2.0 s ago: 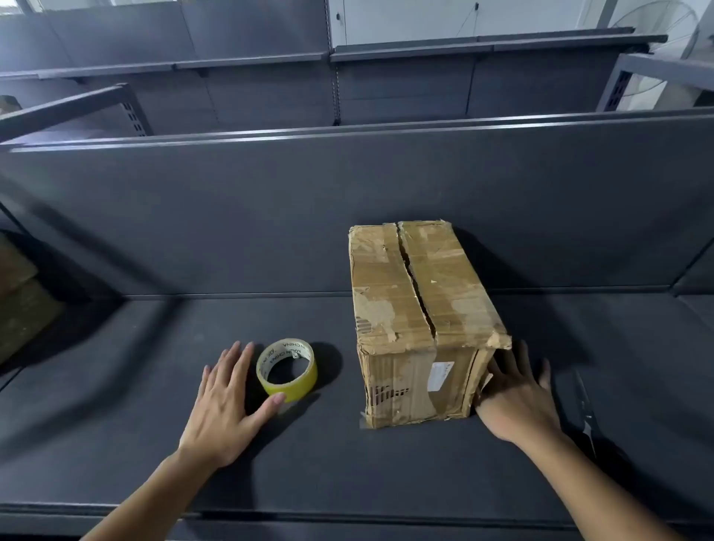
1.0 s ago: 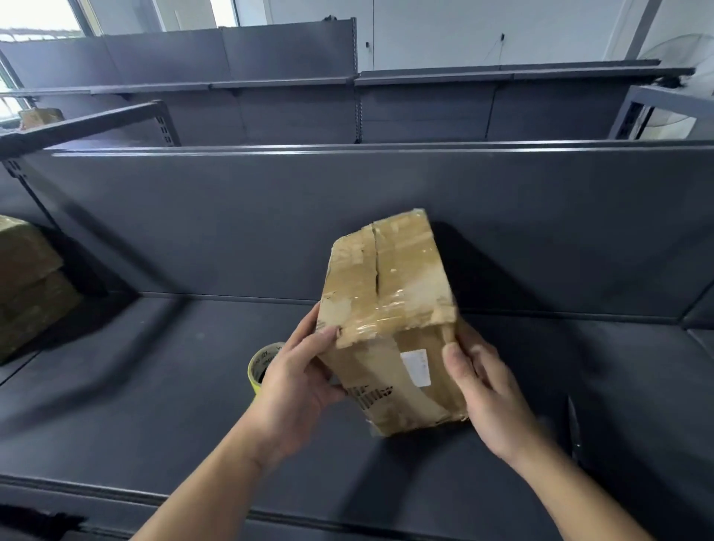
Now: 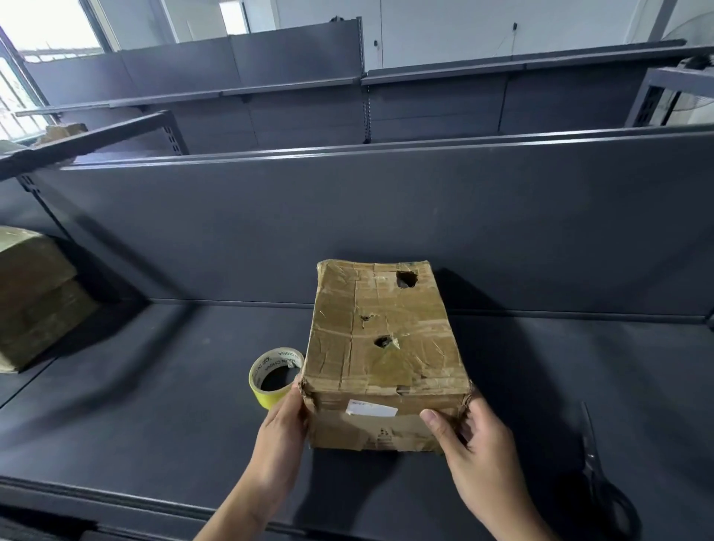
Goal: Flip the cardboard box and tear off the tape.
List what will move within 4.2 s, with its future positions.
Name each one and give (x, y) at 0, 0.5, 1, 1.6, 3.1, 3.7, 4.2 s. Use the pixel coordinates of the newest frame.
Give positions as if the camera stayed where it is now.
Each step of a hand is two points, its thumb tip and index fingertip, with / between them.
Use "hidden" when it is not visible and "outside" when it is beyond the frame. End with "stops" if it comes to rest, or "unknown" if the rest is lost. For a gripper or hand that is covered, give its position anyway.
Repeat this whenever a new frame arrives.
worn brown cardboard box with white label: (383, 355) (387, 354) (371, 341) stops
yellowish roll of packing tape: (277, 377) (274, 377) (277, 368) (248, 326) (335, 298) (309, 280) (320, 278)
left hand: (307, 386)/(341, 394) (281, 362)/(300, 353) (294, 384)/(285, 387) (236, 361)/(248, 298) (348, 325)/(328, 264) (319, 290)/(299, 291) (334, 296)/(299, 298)
right hand: (426, 413)/(433, 398) (427, 414)/(435, 395) (429, 390)/(490, 368) (222, 340)/(273, 277) (379, 277)/(367, 268) (374, 271)/(384, 244) (354, 294)/(366, 258)

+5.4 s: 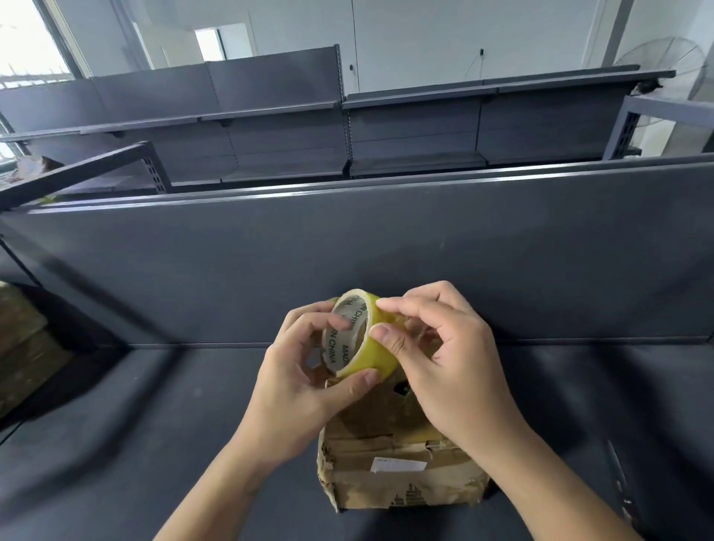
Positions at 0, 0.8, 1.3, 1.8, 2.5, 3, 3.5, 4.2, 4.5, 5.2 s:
yellowish roll of packing tape: (360, 338) (370, 319) (371, 333) (374, 333) (372, 338) (376, 334) (375, 335) (377, 334) (379, 336) (384, 334)
left hand: (377, 375)/(352, 330) (380, 356)/(349, 299) (387, 369)/(352, 305) (392, 369)/(355, 306) (395, 372)/(357, 309) (396, 369)/(355, 302) (396, 367)/(355, 303) (397, 366)/(355, 300) (398, 367)/(356, 300) (404, 365)/(367, 297)
right hand: (380, 323)/(379, 300) (391, 311)/(394, 264) (398, 309)/(392, 295) (405, 314)/(399, 293) (398, 319)/(390, 303) (402, 318)/(402, 284) (404, 316)/(400, 296) (407, 309)/(406, 285) (407, 315)/(403, 294) (417, 309)/(395, 300)

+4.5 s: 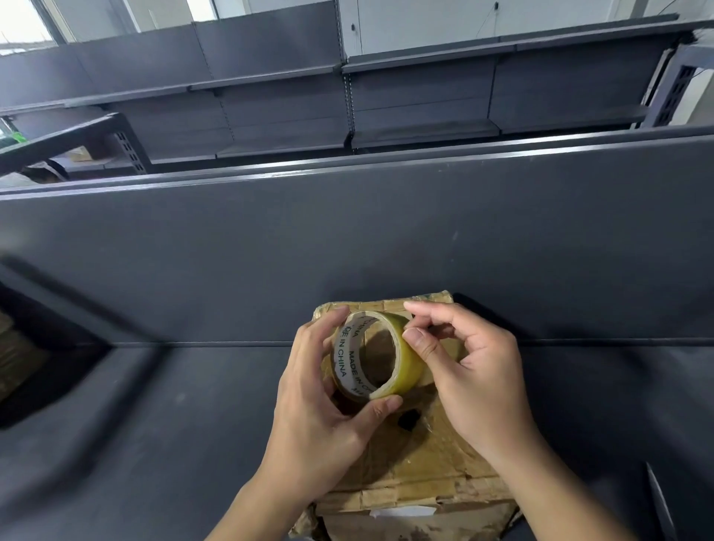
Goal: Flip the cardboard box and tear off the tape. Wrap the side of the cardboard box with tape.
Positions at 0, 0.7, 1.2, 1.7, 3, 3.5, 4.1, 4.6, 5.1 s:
yellowish roll of packing tape: (376, 356) (382, 354) (382, 348) (380, 346) (354, 364) (313, 409) (264, 424) outside outside
left hand: (400, 396)/(348, 310) (408, 394)/(362, 307) (406, 392)/(360, 302) (405, 389)/(358, 299) (374, 458)/(318, 377) (291, 438)/(289, 407) (249, 432)/(286, 375) outside outside
right hand: (411, 329)/(406, 304) (424, 324)/(397, 312) (409, 331)/(403, 303) (425, 314)/(413, 318) (446, 319)/(440, 335) (452, 345)/(442, 363) (468, 384)/(464, 408) outside outside

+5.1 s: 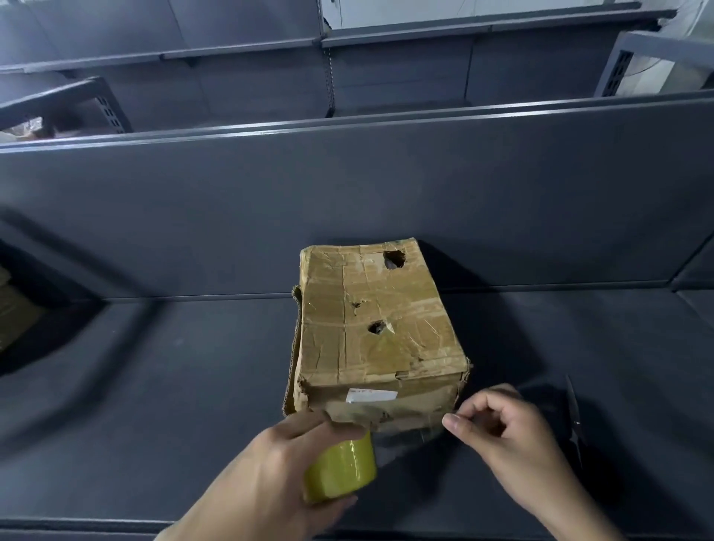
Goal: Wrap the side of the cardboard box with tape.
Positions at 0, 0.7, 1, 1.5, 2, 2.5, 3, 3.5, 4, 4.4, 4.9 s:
worn brown cardboard box with white label: (377, 338) (378, 339) (380, 340) (387, 336) (413, 340) (404, 288) (408, 330) stops
yellowish roll of packing tape: (338, 465) (334, 452) (334, 447) (331, 440) (363, 446) (443, 383) (469, 381) (447, 317) (424, 219) (426, 239) (417, 249)
left hand: (359, 505)/(375, 433) (329, 405)/(306, 351) (355, 450)/(344, 394) (301, 438)/(324, 356) (328, 450)/(368, 349) (448, 343)/(431, 314) (467, 364)/(488, 319) (435, 289)/(462, 254) (397, 203)/(450, 160) (415, 202)/(448, 178) (388, 226)/(428, 192)
right hand: (443, 426)/(456, 424) (430, 429)/(452, 438) (424, 445)/(449, 452) (431, 424)/(454, 436) (487, 433)/(488, 434) (458, 408)/(455, 421) (453, 402)/(458, 414) (549, 397)/(538, 422) (538, 294)/(530, 320) (525, 321)/(534, 342) (502, 324)/(513, 345)

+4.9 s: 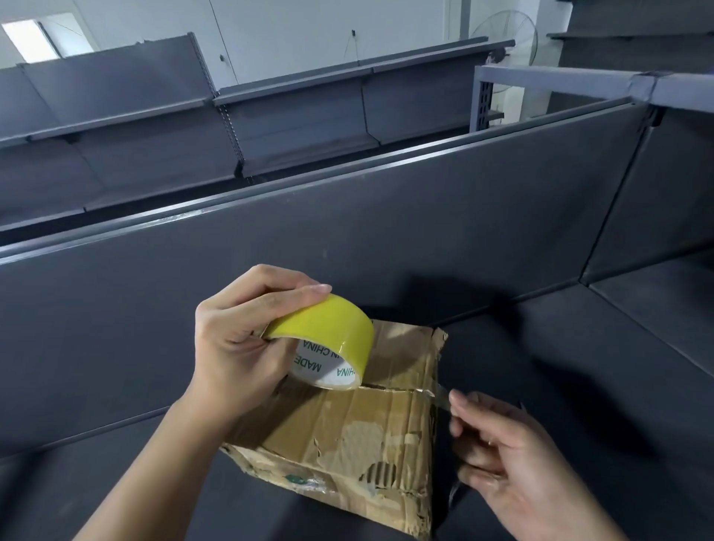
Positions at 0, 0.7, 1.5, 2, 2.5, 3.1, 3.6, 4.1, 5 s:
worn brown cardboard box with white label: (346, 426) (346, 426) (325, 437) (336, 448) (333, 448) (323, 441) (310, 440) stops
yellowish roll of packing tape: (322, 342) (322, 353) (325, 353) (276, 361) (218, 372) (159, 381) (155, 374) (165, 376) (167, 386)
left hand: (283, 322)/(319, 274) (283, 341)/(322, 295) (306, 361)/(303, 341) (233, 359)/(267, 303) (161, 381)/(193, 313) (115, 336)/(165, 326) (141, 354)/(129, 334) (155, 375)/(138, 347) (139, 397)/(147, 351)
right hand: (439, 405)/(458, 421) (440, 365)/(474, 419) (387, 369)/(389, 376) (387, 367)/(400, 368) (386, 371)/(395, 387) (386, 369)/(408, 383) (352, 390)/(411, 355) (350, 525)/(334, 308) (351, 510)/(351, 320)

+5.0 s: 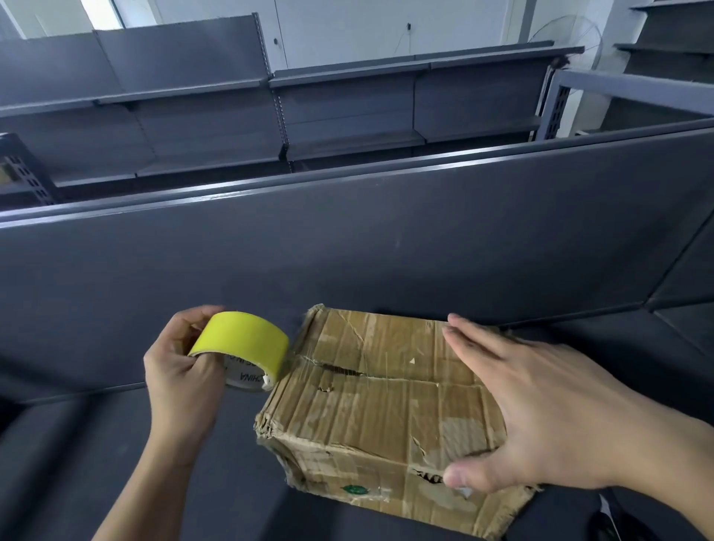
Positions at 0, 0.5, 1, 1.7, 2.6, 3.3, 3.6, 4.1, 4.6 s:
worn brown cardboard box with white label: (396, 422) (389, 419) (383, 415) (384, 421) (385, 420) (387, 419) (386, 424) (388, 424) (379, 421)
yellowish roll of packing tape: (241, 350) (246, 346) (247, 349) (250, 361) (249, 347) (254, 337) stops
left hand: (213, 357)/(230, 314) (218, 346)/(226, 308) (229, 343)/(230, 313) (241, 356)/(224, 324) (242, 339)/(220, 324) (229, 331)/(230, 302) (226, 338)/(224, 308) (232, 343)/(228, 314) (231, 330)/(236, 313)
right hand: (446, 496)/(436, 312) (448, 498)/(418, 342) (432, 482)/(396, 374) (426, 454)/(479, 303) (348, 458)/(336, 296) (340, 453)/(313, 356) (340, 460)/(319, 337) (306, 410)/(327, 297) (293, 457)/(311, 301)

